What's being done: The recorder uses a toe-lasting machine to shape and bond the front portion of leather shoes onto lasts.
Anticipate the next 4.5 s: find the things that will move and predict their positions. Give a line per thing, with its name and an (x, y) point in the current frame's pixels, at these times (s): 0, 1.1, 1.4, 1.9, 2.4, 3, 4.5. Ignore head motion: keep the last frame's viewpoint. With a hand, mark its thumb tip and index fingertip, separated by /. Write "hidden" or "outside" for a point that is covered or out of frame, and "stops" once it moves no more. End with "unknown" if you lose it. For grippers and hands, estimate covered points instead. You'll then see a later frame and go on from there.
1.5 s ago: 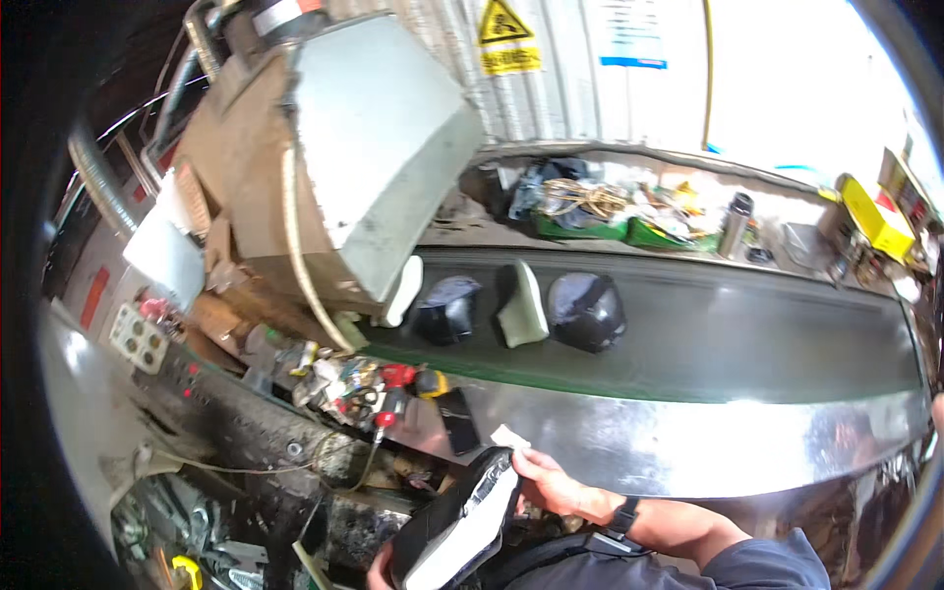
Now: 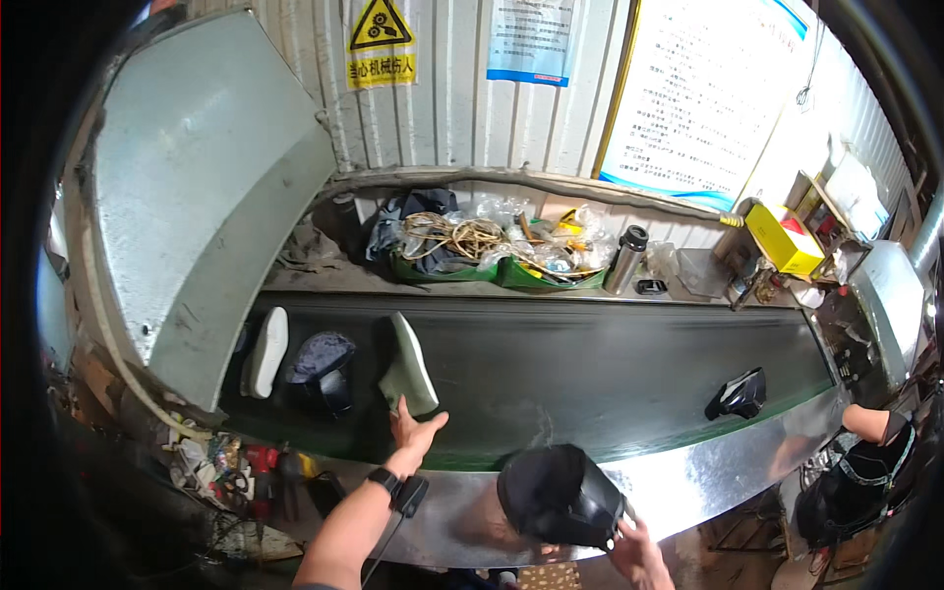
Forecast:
black leather shoe upper: (561, 497) (594, 517) (510, 558) (511, 548) (512, 546) outside hidden
green shoe last: (409, 372) (510, 563) (526, 581) outside (545, 589) outside hidden
left hand: (446, 418)/(402, 400) (544, 575)/(544, 573) (481, 493)/(482, 498) (472, 486)/(466, 491) (494, 496)/(464, 492) (412, 550)/(397, 554) unknown
right hand: (619, 522)/(621, 503) (649, 539)/(639, 525) outside outside/(561, 558) outside/(548, 559) (500, 566)/(503, 545) unknown

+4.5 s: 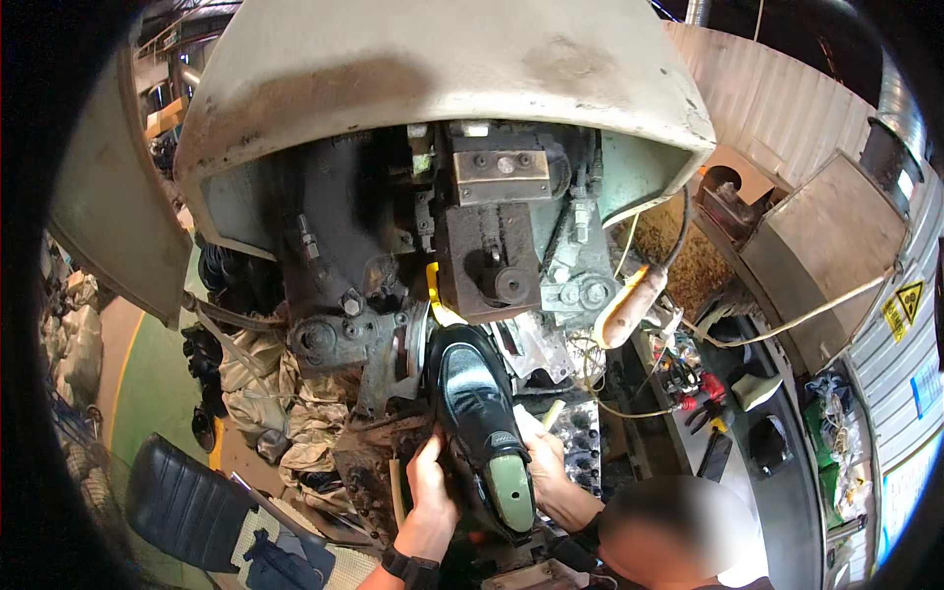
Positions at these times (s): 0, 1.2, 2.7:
left hand: (437, 431)/(457, 422) (396, 451)/(394, 445) (374, 539)/(366, 531)
right hand: (516, 422)/(508, 414) (547, 430)/(537, 428) (626, 497)/(633, 493)

